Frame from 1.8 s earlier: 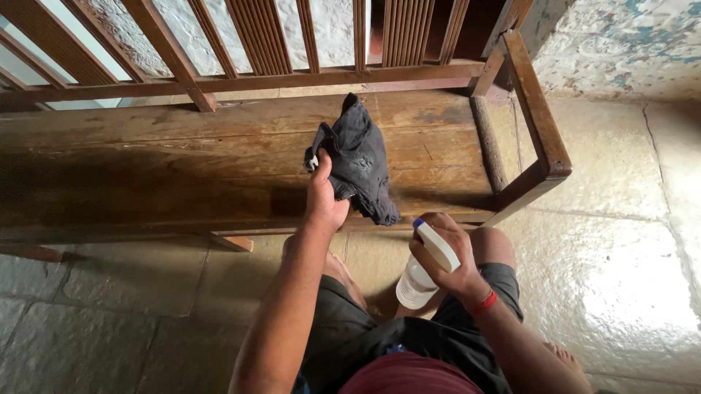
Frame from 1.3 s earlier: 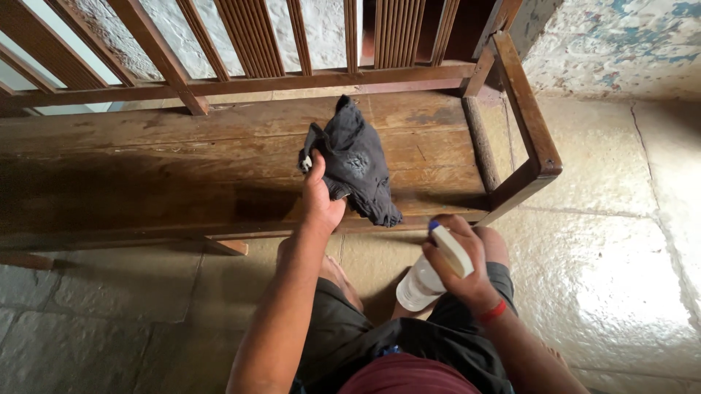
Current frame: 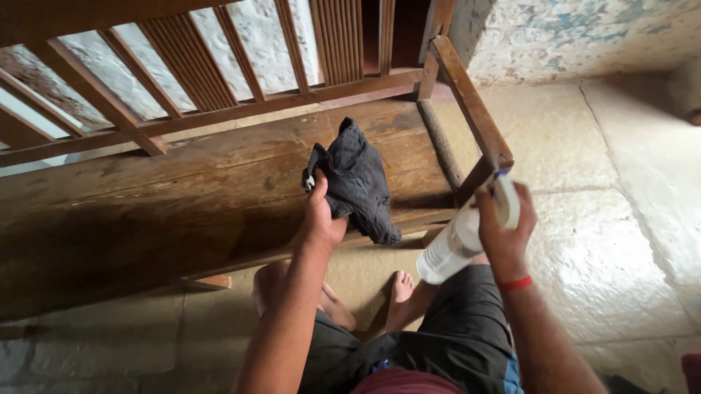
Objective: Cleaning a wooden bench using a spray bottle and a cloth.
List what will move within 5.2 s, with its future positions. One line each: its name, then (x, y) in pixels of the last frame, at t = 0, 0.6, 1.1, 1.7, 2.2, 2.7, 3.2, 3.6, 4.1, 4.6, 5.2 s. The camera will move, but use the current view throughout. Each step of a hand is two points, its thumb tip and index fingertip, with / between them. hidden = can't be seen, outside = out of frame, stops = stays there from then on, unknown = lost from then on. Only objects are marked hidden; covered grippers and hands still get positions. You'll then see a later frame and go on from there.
dark grey cloth: (355, 182) (324, 186) (321, 194) (341, 198) (337, 200) (246, 209) (135, 276) (182, 255) (305, 217) (360, 240) (399, 265)
clear spray bottle with white trigger head: (464, 239) (426, 149) (432, 168) (421, 279) (408, 278) (344, 220) (213, 196) stops
left hand: (319, 171)/(339, 161) (286, 179)/(305, 168) (284, 188)/(305, 175) (308, 192)/(323, 182) (303, 194)/(316, 183) (197, 222)/(216, 202) (74, 312)/(91, 282) (126, 278)/(146, 250) (248, 208)/(277, 190) (323, 220)/(326, 210) (373, 219)/(370, 208)
right hand: (481, 192)/(490, 190) (430, 88)/(433, 89) (446, 109)/(452, 106) (433, 243)/(440, 247) (410, 240)/(417, 238) (325, 193)/(330, 184) (168, 182)/(188, 159) (202, 202)/(206, 149) (341, 185)/(326, 196) (379, 229)/(357, 214) (411, 232)/(392, 234)

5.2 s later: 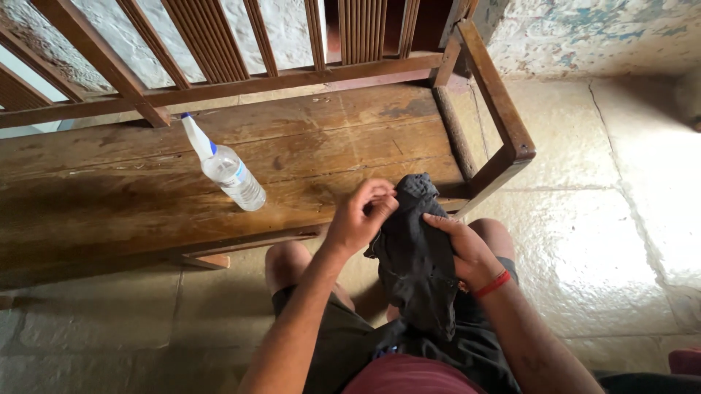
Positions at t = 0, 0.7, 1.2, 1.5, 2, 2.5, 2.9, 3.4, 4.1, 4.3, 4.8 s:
dark grey cloth: (416, 250) (427, 242) (467, 229) (483, 220) (533, 188) (511, 185) (523, 128) (528, 179) (534, 167) (510, 116) (527, 129)
left hand: (395, 201)/(392, 190) (403, 170)/(402, 172) (442, 190)/(463, 203) (466, 180)/(492, 189) (462, 209)/(463, 215) (461, 209)/(460, 208) (468, 198)/(470, 199) (455, 188)/(459, 185) (516, 173)/(517, 136) (529, 157)/(488, 104) (522, 160)/(486, 113)
right hand: (428, 217)/(408, 219) (455, 226)/(439, 224) (495, 203)/(493, 191) (490, 211)/(496, 187) (517, 153)/(515, 143) (504, 155)/(509, 140) (491, 86)/(492, 86) (514, 130)/(508, 121) (513, 123)/(503, 117) (498, 70)/(488, 64) (500, 102)/(487, 94)

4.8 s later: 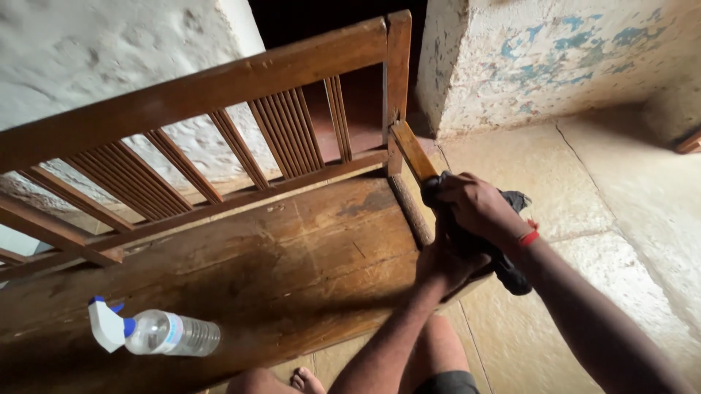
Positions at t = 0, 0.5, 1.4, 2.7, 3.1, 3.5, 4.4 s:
dark grey cloth: (482, 232) (442, 162) (430, 126) (445, 177) (458, 194) (417, 132) (413, 134)
left hand: (488, 259)/(441, 207) (488, 250)/(431, 198) (479, 212)/(419, 189) (478, 220)/(423, 186) (476, 219)/(427, 183) (476, 212)/(412, 186) (477, 211)/(414, 180)
right hand: (448, 205)/(432, 198) (417, 150)/(410, 151) (395, 131)/(390, 129) (425, 164)/(413, 164) (433, 171)/(421, 168) (396, 129)/(393, 127) (405, 130)/(398, 127)

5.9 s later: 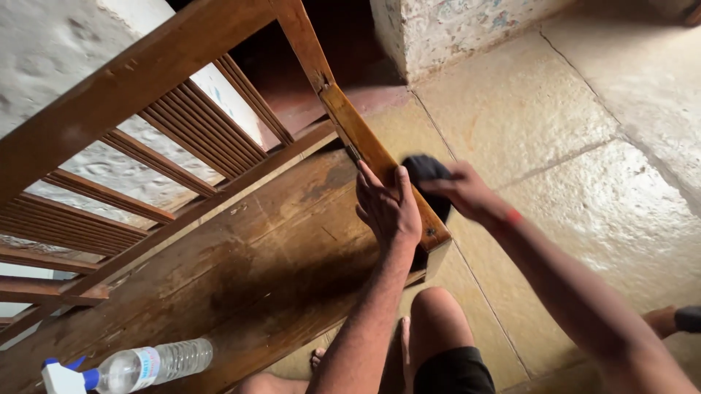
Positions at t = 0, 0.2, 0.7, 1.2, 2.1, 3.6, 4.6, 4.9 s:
dark grey cloth: (428, 181) (429, 181) (382, 149) (409, 177) (406, 187) (420, 282) (379, 221) (398, 217)
left hand: (404, 169)/(358, 162) (405, 168)/(363, 158) (403, 171)/(365, 163) (395, 171)/(362, 162) (387, 172)/(362, 161) (354, 210)/(371, 194) (377, 203)/(373, 207) (407, 221)/(397, 192)
right hand: (426, 185)/(417, 176) (424, 182)/(419, 174) (377, 132)/(382, 127) (384, 163)/(379, 159) (406, 184)/(404, 178) (390, 251)/(386, 237) (416, 175)/(411, 168) (422, 178)/(414, 172)

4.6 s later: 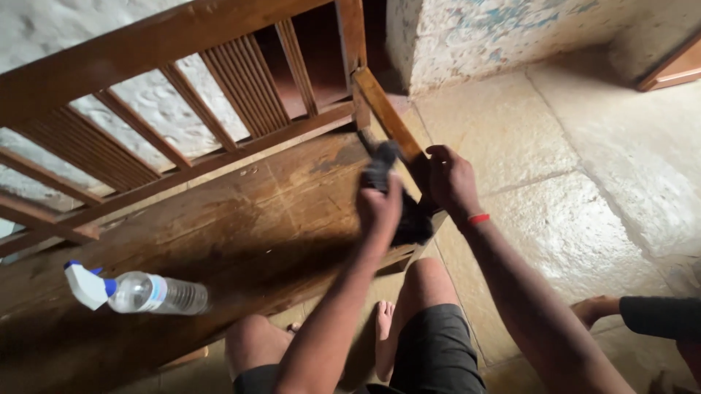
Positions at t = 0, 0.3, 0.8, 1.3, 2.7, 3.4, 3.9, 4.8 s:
dark grey cloth: (394, 195) (417, 189) (395, 142) (386, 122) (391, 143) (378, 125) (381, 121) (431, 266)
left hand: (396, 177)/(390, 183) (424, 192)/(419, 167) (401, 140)/(393, 146) (387, 114)/(373, 125) (395, 134)/(377, 135) (372, 115)/(368, 114) (384, 113)/(371, 123) (405, 229)/(411, 227)
right hand: (434, 156)/(429, 150) (439, 159)/(432, 154) (444, 160)/(434, 157) (450, 164)/(441, 159) (447, 161)/(439, 160) (445, 168)/(439, 166) (446, 163)/(440, 163) (458, 143)/(453, 147)

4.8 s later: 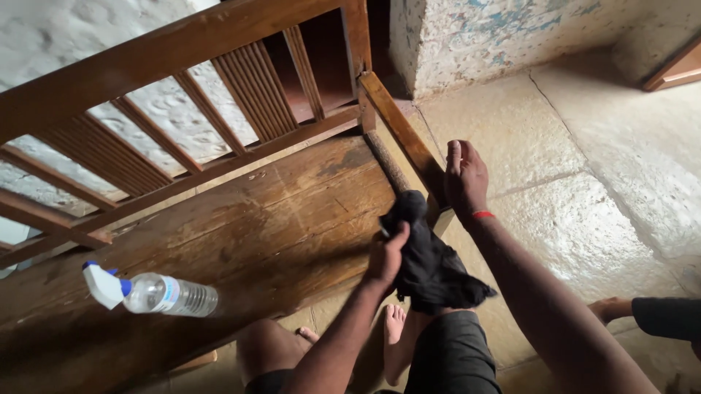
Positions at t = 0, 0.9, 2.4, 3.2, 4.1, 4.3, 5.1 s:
dark grey cloth: (429, 260) (357, 257) (330, 206) (347, 210) (314, 298) (295, 332) (244, 369)
clear spray bottle with white trigger head: (153, 293) (153, 293) (153, 293) (153, 293) (153, 293) (153, 293) (269, 279)
left hand: (405, 224)/(410, 223) (335, 223)/(361, 223) (367, 193)/(368, 195) (382, 217)/(384, 216) (296, 273)/(305, 268) (282, 298)/(293, 288) (246, 311)/(273, 295)
right hand: (455, 142)/(451, 147) (453, 141)/(451, 147) (442, 143)/(444, 147) (443, 145)/(443, 151) (306, 224)/(301, 211) (188, 286)/(180, 251) (243, 250)/(243, 243)

